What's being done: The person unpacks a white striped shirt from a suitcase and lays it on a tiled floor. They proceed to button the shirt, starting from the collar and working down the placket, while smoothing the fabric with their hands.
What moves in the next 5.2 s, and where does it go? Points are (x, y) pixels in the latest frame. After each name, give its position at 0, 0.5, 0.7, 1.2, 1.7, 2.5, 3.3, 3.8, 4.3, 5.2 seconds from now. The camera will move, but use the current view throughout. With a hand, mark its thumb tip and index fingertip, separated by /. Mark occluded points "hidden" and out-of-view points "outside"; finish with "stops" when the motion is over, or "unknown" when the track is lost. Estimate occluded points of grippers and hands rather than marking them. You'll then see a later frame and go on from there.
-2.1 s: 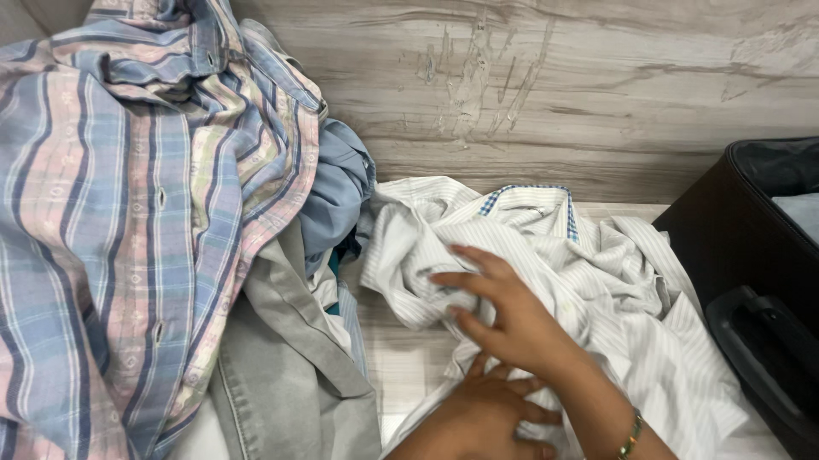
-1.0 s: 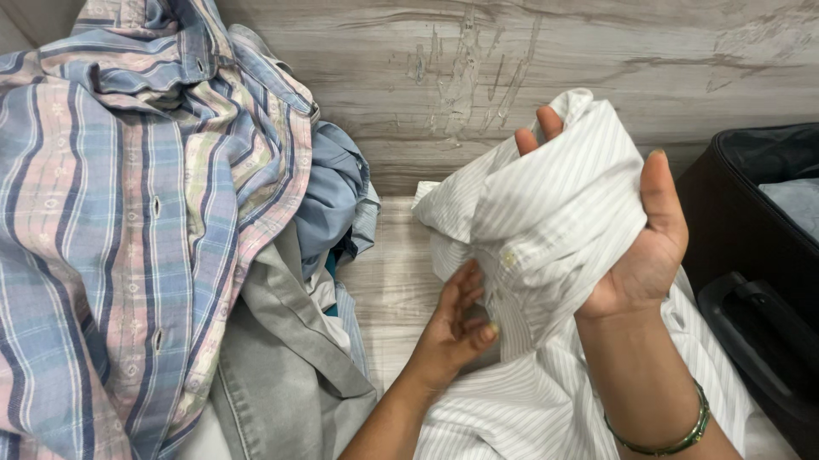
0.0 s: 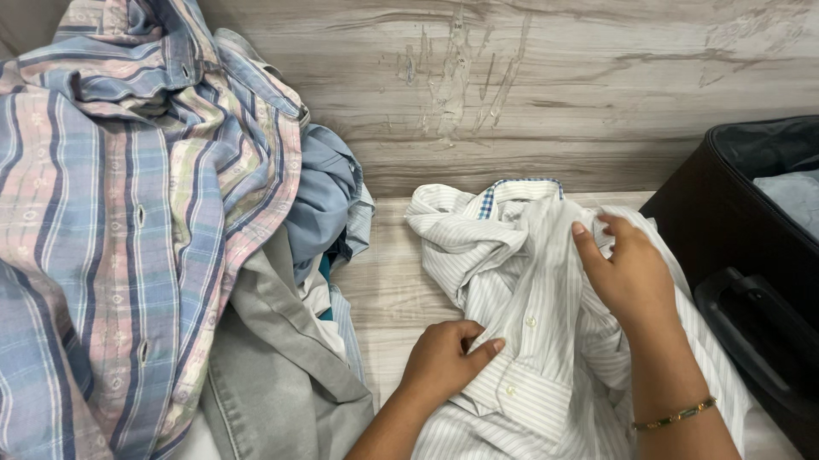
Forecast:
white striped shirt: (557, 326) (576, 334) (580, 333) (585, 332) (586, 331) (579, 335) stops
left hand: (500, 348)/(482, 350) (432, 290)/(449, 294) (434, 286)/(450, 297) (487, 331)/(476, 286) (471, 330)/(466, 312) (479, 315)/(472, 308) (473, 319)/(473, 309) (472, 325)/(477, 318) (477, 333)/(488, 317) (473, 327)/(466, 316)
right hand: (579, 228)/(603, 226) (456, 349)/(491, 311) (460, 358)/(473, 337) (488, 334)/(487, 325) (489, 333)/(489, 318) (482, 313)/(479, 303) (481, 311)/(480, 305) (486, 312)/(486, 316) (495, 304)/(489, 316) (480, 316)/(476, 311)

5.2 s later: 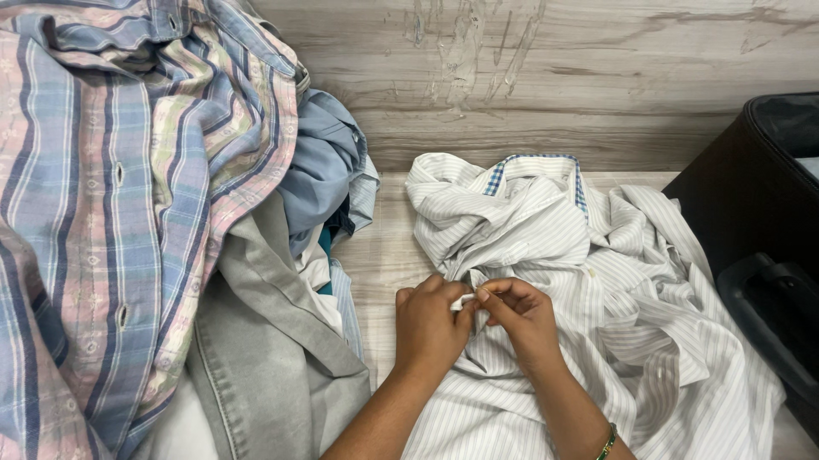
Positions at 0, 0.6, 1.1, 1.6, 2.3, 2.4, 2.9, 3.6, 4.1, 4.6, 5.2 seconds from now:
left hand: (475, 305)/(468, 293) (462, 305)/(470, 294) (467, 307)/(465, 291) (475, 305)/(473, 292) (470, 307)/(468, 291) (472, 302)/(471, 288) (470, 286)/(469, 279) (463, 291)/(465, 279) (459, 279)/(468, 276) (462, 280)/(472, 276) (430, 259)/(442, 254)
right hand: (483, 294)/(479, 290) (481, 290)/(477, 286) (472, 295)/(475, 295) (486, 288)/(484, 294) (482, 293)/(477, 294) (485, 290)/(479, 292) (532, 272)/(522, 269) (549, 302)/(529, 310) (457, 325)/(489, 324) (466, 307)/(476, 309) (489, 288)/(478, 291)

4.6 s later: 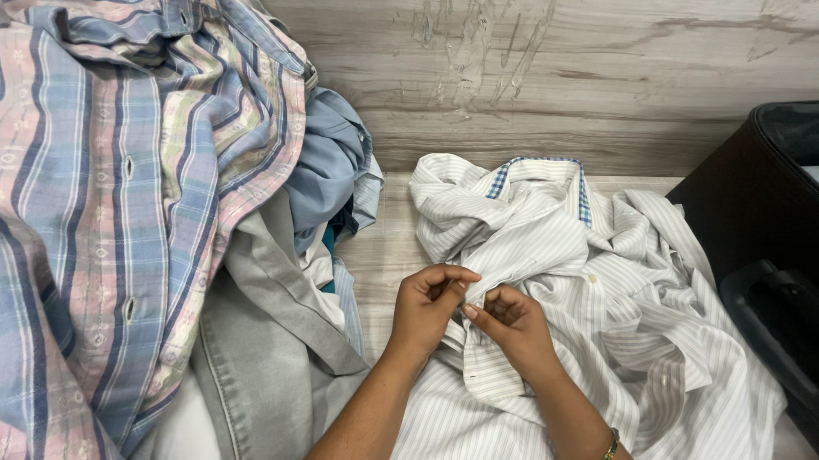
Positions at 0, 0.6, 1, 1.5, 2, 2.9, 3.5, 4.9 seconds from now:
left hand: (467, 282)/(477, 279) (435, 261)/(447, 256) (432, 267)/(443, 262) (480, 304)/(467, 289) (472, 302)/(475, 295) (480, 300)/(475, 295) stops
right hand: (470, 310)/(480, 312) (493, 292)/(482, 294) (505, 287)/(495, 291) (502, 287)/(492, 291) (486, 297)/(484, 295) (492, 294)/(491, 292) (502, 298)/(497, 299) (493, 292)/(488, 296)

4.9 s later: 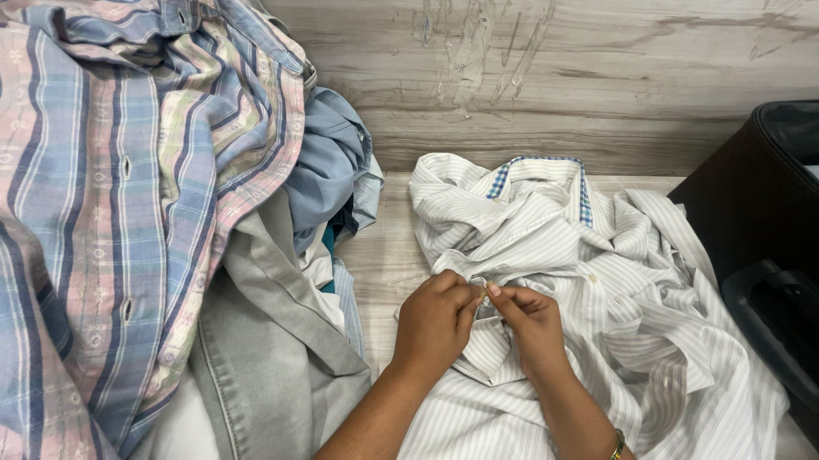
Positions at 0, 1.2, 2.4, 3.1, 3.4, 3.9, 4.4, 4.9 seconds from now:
white striped shirt: (586, 317) (547, 305) (505, 269) (489, 263) (488, 262) (492, 268) (503, 267) (494, 269)
left hand: (479, 298)/(480, 296) (451, 317)/(441, 278) (535, 356)/(521, 332) (485, 278)/(484, 264) (425, 254)/(414, 228) (439, 262)/(458, 237) (451, 255)/(464, 237) (461, 264)/(467, 249)
right hand: (493, 292)/(487, 296) (572, 281)/(581, 263) (600, 304)/(643, 254) (692, 229)/(690, 195) (495, 291)/(505, 239) (506, 312)/(519, 252) (711, 202)/(703, 211) (467, 268)/(493, 226)

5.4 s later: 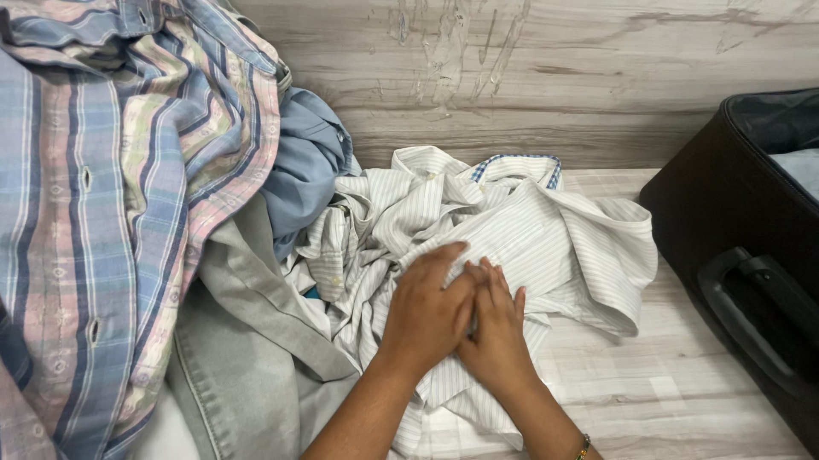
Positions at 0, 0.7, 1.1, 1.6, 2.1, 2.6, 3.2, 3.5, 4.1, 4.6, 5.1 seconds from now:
left hand: (468, 289)/(475, 263) (447, 317)/(450, 277) (432, 309)/(445, 279) (461, 288)/(455, 291) (474, 300)/(459, 293) (465, 284)/(447, 311) (466, 281)/(445, 294) (425, 248)/(416, 262) (478, 294)/(479, 276) (463, 292)/(441, 276) (457, 277)/(455, 276)
right hand: (445, 329)/(470, 267) (439, 333)/(473, 261) (445, 324)/(494, 251) (459, 303)/(478, 286) (474, 302)/(471, 289) (468, 309)/(463, 296) (454, 318)/(452, 305) (482, 303)/(469, 286) (465, 301)/(482, 271) (465, 321)/(460, 272) (456, 309)/(467, 275)

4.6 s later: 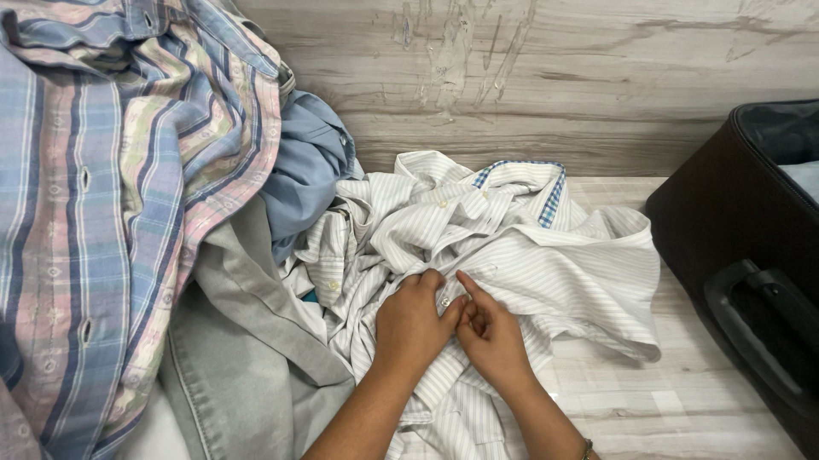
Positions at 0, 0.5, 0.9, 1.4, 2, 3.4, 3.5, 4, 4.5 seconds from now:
left hand: (461, 299)/(439, 282) (455, 284)/(452, 283) (465, 291)/(466, 275) (450, 282)/(427, 260) (471, 301)/(464, 276) (468, 296)/(458, 291) (472, 298)/(462, 284) (469, 300)/(465, 290) (461, 300)/(462, 298)
right hand: (463, 329)/(459, 278) (453, 316)/(465, 282) (461, 308)/(460, 292) (475, 306)/(472, 297) (480, 302)/(490, 270) (467, 308)/(463, 297) (473, 306)/(466, 296) (476, 293)/(471, 293) (476, 291)/(471, 298)

